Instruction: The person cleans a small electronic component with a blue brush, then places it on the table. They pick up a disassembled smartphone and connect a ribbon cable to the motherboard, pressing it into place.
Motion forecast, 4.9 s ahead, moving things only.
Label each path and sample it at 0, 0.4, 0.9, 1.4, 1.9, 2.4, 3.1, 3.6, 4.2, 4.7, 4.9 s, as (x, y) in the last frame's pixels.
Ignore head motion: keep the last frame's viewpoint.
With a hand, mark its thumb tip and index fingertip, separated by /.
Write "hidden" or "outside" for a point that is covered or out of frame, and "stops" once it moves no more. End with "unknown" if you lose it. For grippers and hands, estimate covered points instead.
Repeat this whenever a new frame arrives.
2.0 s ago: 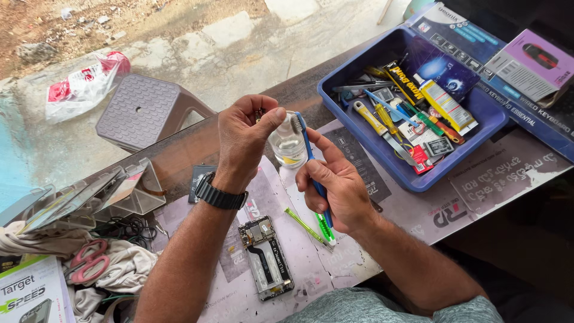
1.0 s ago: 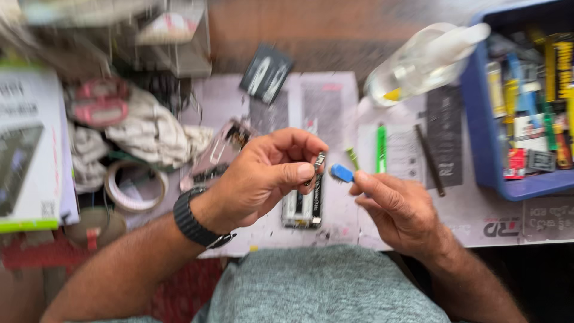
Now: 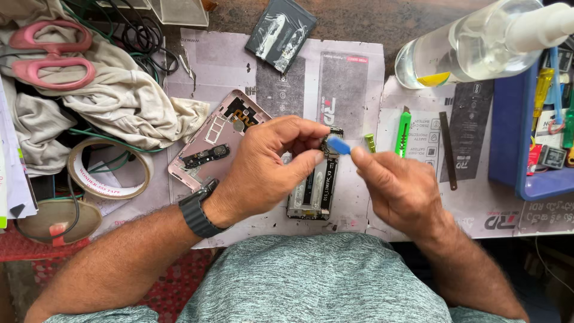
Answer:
blue toothbrush: (343, 147) (367, 138) (305, 164) (359, 140) (347, 140) (340, 138) (337, 142) (353, 137) (340, 131) (340, 137) (351, 129)
small circuit board: (325, 145) (320, 144) (315, 122) (318, 127) (322, 140) (321, 141) (320, 144) (319, 136) (318, 137) (320, 141) (323, 136)
left hand: (317, 156)/(327, 135) (313, 154)/(325, 126) (311, 134)/(319, 105) (309, 140)/(319, 111) (310, 143)/(326, 124) stops
right hand: (363, 169)/(357, 149) (371, 169)/(376, 138) (330, 185)/(318, 162) (364, 169)/(369, 138) (364, 156)/(362, 139) (358, 155)/(354, 135) (356, 159)/(350, 140) (361, 155)/(364, 137) (356, 151)/(357, 128) (358, 151)/(354, 133) (364, 147)/(365, 128)

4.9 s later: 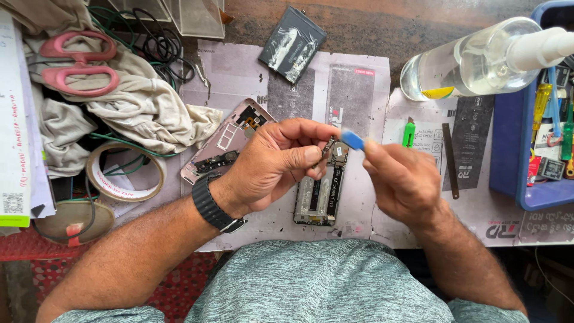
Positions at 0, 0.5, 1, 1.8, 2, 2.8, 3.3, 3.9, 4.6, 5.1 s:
blue toothbrush: (355, 142) (348, 145) (351, 147) (357, 145) (338, 145) (341, 141) (340, 147) (338, 150) (344, 146) (353, 149)
right hand: (366, 160)/(369, 142) (358, 161)/(360, 143) (351, 174)/(362, 146) (356, 166)/(366, 143) (347, 165)/(354, 145) (353, 162)/(354, 142) (357, 164)/(353, 145) (355, 166)/(351, 148) (358, 161)/(355, 144) (362, 162)/(362, 145)

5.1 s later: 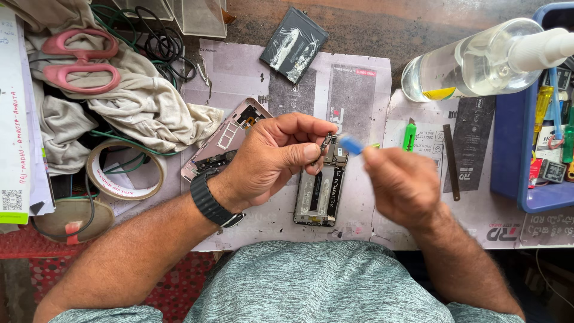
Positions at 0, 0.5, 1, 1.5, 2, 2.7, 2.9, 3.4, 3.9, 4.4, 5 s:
blue toothbrush: (354, 147) (353, 145) (340, 150) (338, 149) (343, 148) (342, 148) (343, 147) (359, 138) (342, 151) stops
right hand: (363, 161)/(364, 143) (362, 159)/(364, 143) (357, 164)/(350, 148) (356, 164)/(350, 147) (356, 165)/(354, 145) (355, 164)/(354, 143) (356, 164)/(355, 144) (365, 160)/(372, 138) (354, 166)/(353, 148) (354, 167)/(352, 151) (358, 165)/(355, 147)

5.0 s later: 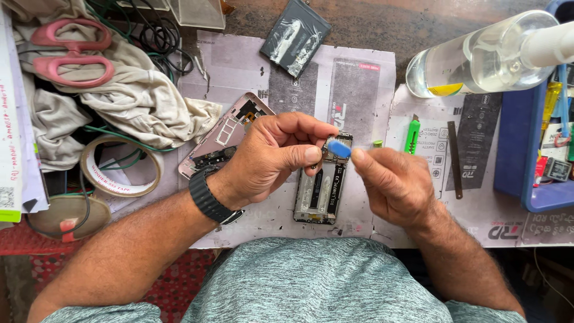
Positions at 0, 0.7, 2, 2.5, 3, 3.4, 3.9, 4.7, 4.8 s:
blue toothbrush: (343, 151) (345, 146) (342, 144) (357, 138) (342, 147) (341, 142) (340, 147) (349, 143) (342, 143)
small circuit board: (325, 149) (325, 147) (323, 143) (320, 138) (322, 141) (320, 140) (319, 145) (322, 138) (320, 139)
left hand: (316, 152)/(329, 133) (316, 153)/(330, 131) (311, 150)/(325, 122) (310, 144)/(322, 123) stops
right hand: (360, 162)/(357, 144) (359, 161)/(356, 145) (356, 155)/(352, 141) (368, 151)/(370, 137) (358, 157)/(354, 146) (364, 156)/(356, 139) (365, 162)/(361, 149) (361, 155)/(361, 141) (355, 156)/(353, 140)

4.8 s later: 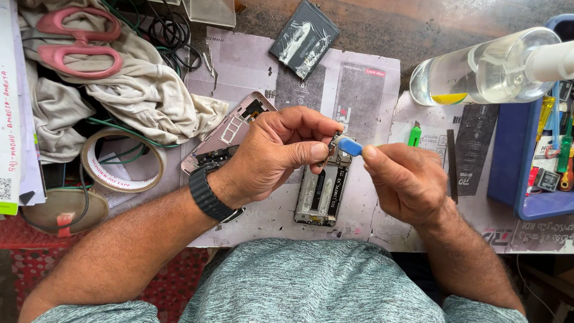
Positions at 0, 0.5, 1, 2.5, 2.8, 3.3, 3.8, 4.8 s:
blue toothbrush: (353, 148) (353, 144) (341, 148) (355, 144) (349, 150) (356, 147) (351, 150) (349, 146)
right hand: (365, 161)/(366, 146) (364, 160)/(367, 144) (365, 162)/(353, 148) (368, 159)/(366, 141) (363, 165)/(360, 148) (368, 161)/(369, 143) (364, 162)/(362, 145) (363, 162)/(361, 142)

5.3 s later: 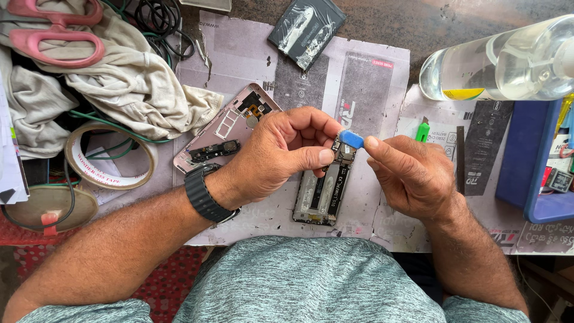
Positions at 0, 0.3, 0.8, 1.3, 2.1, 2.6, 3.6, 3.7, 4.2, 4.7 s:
left hand: (331, 155)/(342, 138) (330, 154)/(341, 138) (331, 154)/(341, 138) (329, 153)/(339, 138) (328, 151)/(338, 136) (327, 151)/(338, 137) (329, 151)/(340, 136) (328, 149)/(338, 134) (333, 151)/(344, 131) (328, 143)/(339, 125)
right hand: (367, 157)/(370, 137) (366, 158)/(367, 137) (364, 162)/(366, 137) (363, 163)/(365, 138) (363, 163)/(364, 138) (360, 162)/(363, 138) (362, 159)/(368, 132) (367, 155)/(375, 128) (372, 160)/(365, 147) (373, 163)/(363, 144)

